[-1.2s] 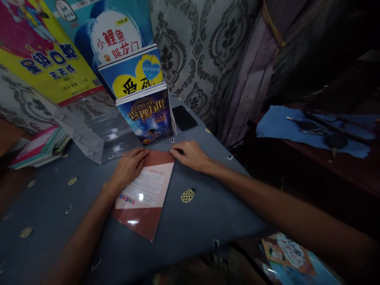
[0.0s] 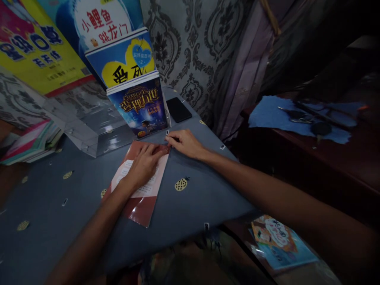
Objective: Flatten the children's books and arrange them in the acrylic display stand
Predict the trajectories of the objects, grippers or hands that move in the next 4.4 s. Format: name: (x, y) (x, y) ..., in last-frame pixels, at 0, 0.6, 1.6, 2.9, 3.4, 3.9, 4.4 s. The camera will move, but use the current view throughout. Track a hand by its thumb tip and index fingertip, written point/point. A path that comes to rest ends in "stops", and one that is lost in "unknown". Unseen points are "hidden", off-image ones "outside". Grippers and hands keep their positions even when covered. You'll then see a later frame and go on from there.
left hand: (158, 157)/(168, 151) (163, 156)/(160, 157) (148, 192)/(153, 171) (155, 219)/(160, 201) (161, 203)/(163, 194) (160, 205)/(163, 195) (154, 208)/(161, 195)
right hand: (166, 138)/(169, 147) (168, 134)/(168, 141) (162, 147)/(160, 151) (163, 192)/(157, 188) (158, 185)/(153, 179) (160, 192)/(152, 181) (162, 203)/(152, 181)

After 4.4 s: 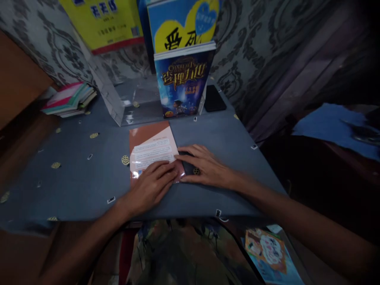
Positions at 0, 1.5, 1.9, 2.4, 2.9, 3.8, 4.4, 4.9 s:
brown children's picture puzzle book: (154, 155) (153, 158) (152, 172) (149, 189) (153, 121) (154, 114) (150, 122) (155, 122)
left hand: (173, 182)/(182, 172) (136, 141)/(141, 133) (140, 145)/(147, 138) (147, 153)/(154, 148) (116, 126)/(138, 128) unknown
right hand: (179, 180)/(173, 159) (171, 181)/(163, 159) (175, 217)/(162, 180) (167, 213)/(159, 207) (176, 104)/(183, 125) (180, 119)/(183, 125) (179, 127)/(176, 124) (178, 128)/(176, 118)

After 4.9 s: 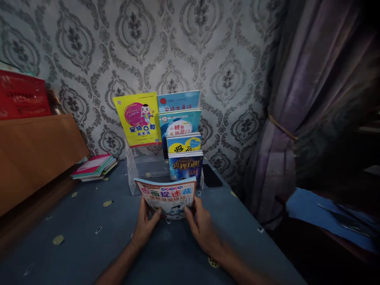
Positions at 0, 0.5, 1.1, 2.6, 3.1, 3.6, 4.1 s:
brown children's picture puzzle book: (168, 199) (171, 199) (170, 197) (139, 155) (136, 131) (139, 133) (141, 138)
left hand: (160, 206)/(151, 191) (160, 207)/(152, 192) (158, 207)/(150, 191) (130, 162)/(124, 160) (127, 139)/(121, 136) (131, 144)/(126, 138) (132, 145)/(128, 141)
right hand: (187, 206)/(184, 198) (187, 207)/(185, 201) (184, 207)/(183, 200) (158, 158)/(156, 160) (155, 132)/(151, 131) (155, 132)/(153, 130) (152, 135)/(151, 117)

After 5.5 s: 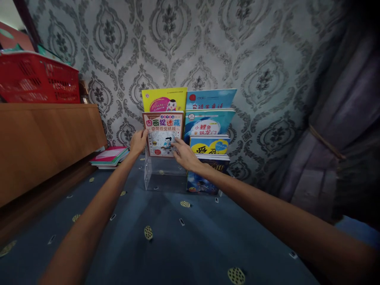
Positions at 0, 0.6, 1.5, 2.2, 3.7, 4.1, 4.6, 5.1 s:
bright pink children's book: (109, 154) (109, 154) (109, 154) (109, 154) (112, 157) (111, 158) (111, 166) (115, 187)
left hand: (146, 130)/(147, 138) (146, 128)/(148, 136) (146, 135)/(147, 141) (141, 160)/(141, 156) (115, 166)/(111, 161) (106, 168)/(111, 161) (108, 180)/(114, 174) (113, 199)/(119, 195)
right hand: (174, 152)/(167, 144) (176, 151)/(169, 146) (181, 181)/(172, 179) (174, 217)/(165, 218) (174, 221)/(165, 221) (174, 221)/(165, 222) (173, 222)/(165, 223) (173, 224)/(164, 224)

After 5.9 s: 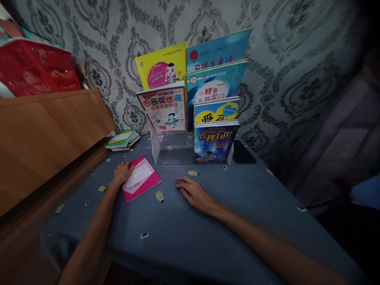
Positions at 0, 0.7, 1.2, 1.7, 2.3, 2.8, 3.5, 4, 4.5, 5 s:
bright pink children's book: (139, 178) (167, 201) (197, 217) (194, 217) (195, 218) (196, 220) (207, 215) (209, 219) (205, 208) (204, 203)
left hand: (133, 166)/(131, 164) (147, 188)/(141, 188) (165, 207)/(160, 206) (173, 206)/(180, 194) (188, 224)/(182, 199) (189, 225)/(185, 214) (180, 193)/(176, 198) (193, 222)/(182, 220) (169, 192)/(172, 184) (164, 190)/(169, 182)
right hand: (182, 189)/(174, 189) (189, 184)/(183, 182) (186, 202)/(182, 198) (181, 208)/(176, 195) (204, 198)/(202, 182) (204, 198)/(200, 183) (227, 184)/(217, 198) unknown

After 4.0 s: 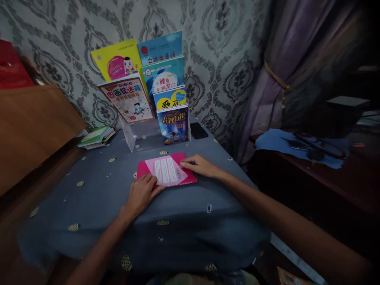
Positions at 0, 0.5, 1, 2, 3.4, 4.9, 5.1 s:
left hand: (162, 184)/(155, 186) (144, 169)/(147, 163) (140, 169)/(145, 163) (137, 169)/(140, 160) (149, 166)/(154, 162) (166, 161)/(176, 156) (171, 160)/(181, 155)

